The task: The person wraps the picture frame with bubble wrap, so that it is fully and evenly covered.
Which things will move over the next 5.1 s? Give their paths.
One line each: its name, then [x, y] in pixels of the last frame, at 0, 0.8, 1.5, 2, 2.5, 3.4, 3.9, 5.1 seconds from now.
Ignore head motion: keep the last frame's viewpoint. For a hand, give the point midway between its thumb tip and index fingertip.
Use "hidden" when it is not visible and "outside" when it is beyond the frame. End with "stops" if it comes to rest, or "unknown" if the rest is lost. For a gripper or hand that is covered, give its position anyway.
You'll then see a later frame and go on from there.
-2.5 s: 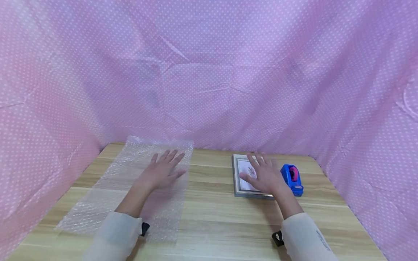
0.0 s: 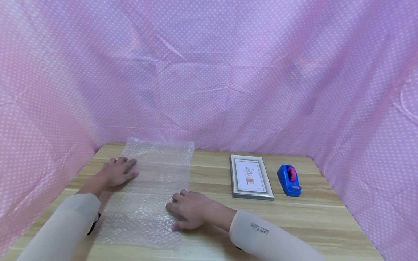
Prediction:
clear bubble wrap sheet: [145, 190] [156, 192] [164, 193] [171, 193] [177, 194] [180, 193] [179, 195] [182, 196]
left hand: [133, 167] [141, 169] [149, 170] [155, 170] [162, 170] [164, 174] [158, 178] [152, 194]
right hand: [167, 222] [177, 224] [184, 225] [192, 225] [201, 225] [212, 221] [217, 218] [223, 213]

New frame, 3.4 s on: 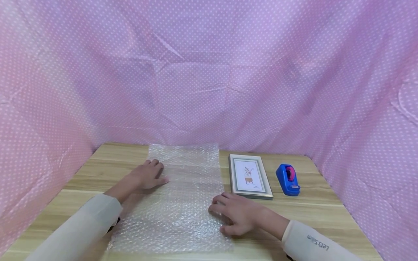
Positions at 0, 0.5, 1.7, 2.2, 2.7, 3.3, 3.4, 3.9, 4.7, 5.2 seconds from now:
left hand: [162, 175] [157, 179] [151, 195] stops
right hand: [212, 222] [216, 218] [223, 214] [218, 215] [217, 212] [232, 180] [236, 175] [253, 158] [259, 157] [258, 159]

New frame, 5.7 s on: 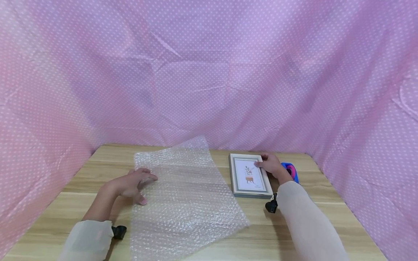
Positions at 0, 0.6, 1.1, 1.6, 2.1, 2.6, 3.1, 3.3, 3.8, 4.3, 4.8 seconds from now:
silver picture frame with plant print: [250, 175] [250, 175] [249, 174] [250, 173] [252, 171] [256, 157] [248, 151] [238, 153] [208, 162] [191, 176] [181, 186]
right hand: [256, 161] [256, 160] [257, 156] [259, 150] [262, 144] [270, 130] [265, 123] [255, 124] [226, 133] [209, 147] [198, 157]

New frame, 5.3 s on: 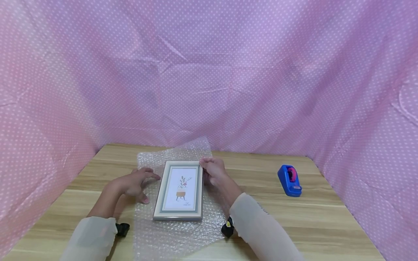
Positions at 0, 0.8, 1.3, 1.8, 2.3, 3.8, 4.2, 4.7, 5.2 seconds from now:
left hand: [151, 194] [151, 194] [150, 193] [150, 192] [152, 191] [159, 188] stops
right hand: [197, 162] [197, 166] [198, 168] [198, 169] [198, 169] [211, 171] [214, 179] [225, 200] [236, 213]

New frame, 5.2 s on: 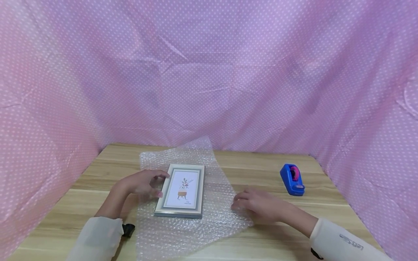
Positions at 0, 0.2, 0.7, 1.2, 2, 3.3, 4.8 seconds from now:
clear bubble wrap sheet: [185, 195] [185, 195] [185, 195] [180, 197] [174, 197] stops
right hand: [239, 213] [240, 211] [233, 199] [220, 186] [190, 188] [177, 197] [186, 194]

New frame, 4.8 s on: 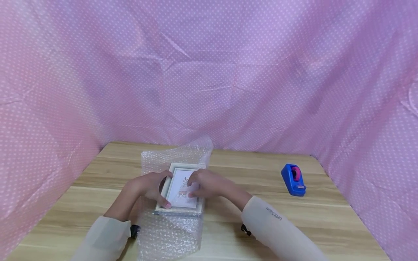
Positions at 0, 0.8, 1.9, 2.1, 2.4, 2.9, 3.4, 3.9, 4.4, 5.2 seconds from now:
left hand: [169, 193] [168, 193] [169, 186] [165, 174] [149, 163] [139, 154] [158, 163] [173, 165] [179, 173] [182, 178]
right hand: [187, 193] [199, 192] [196, 197] stops

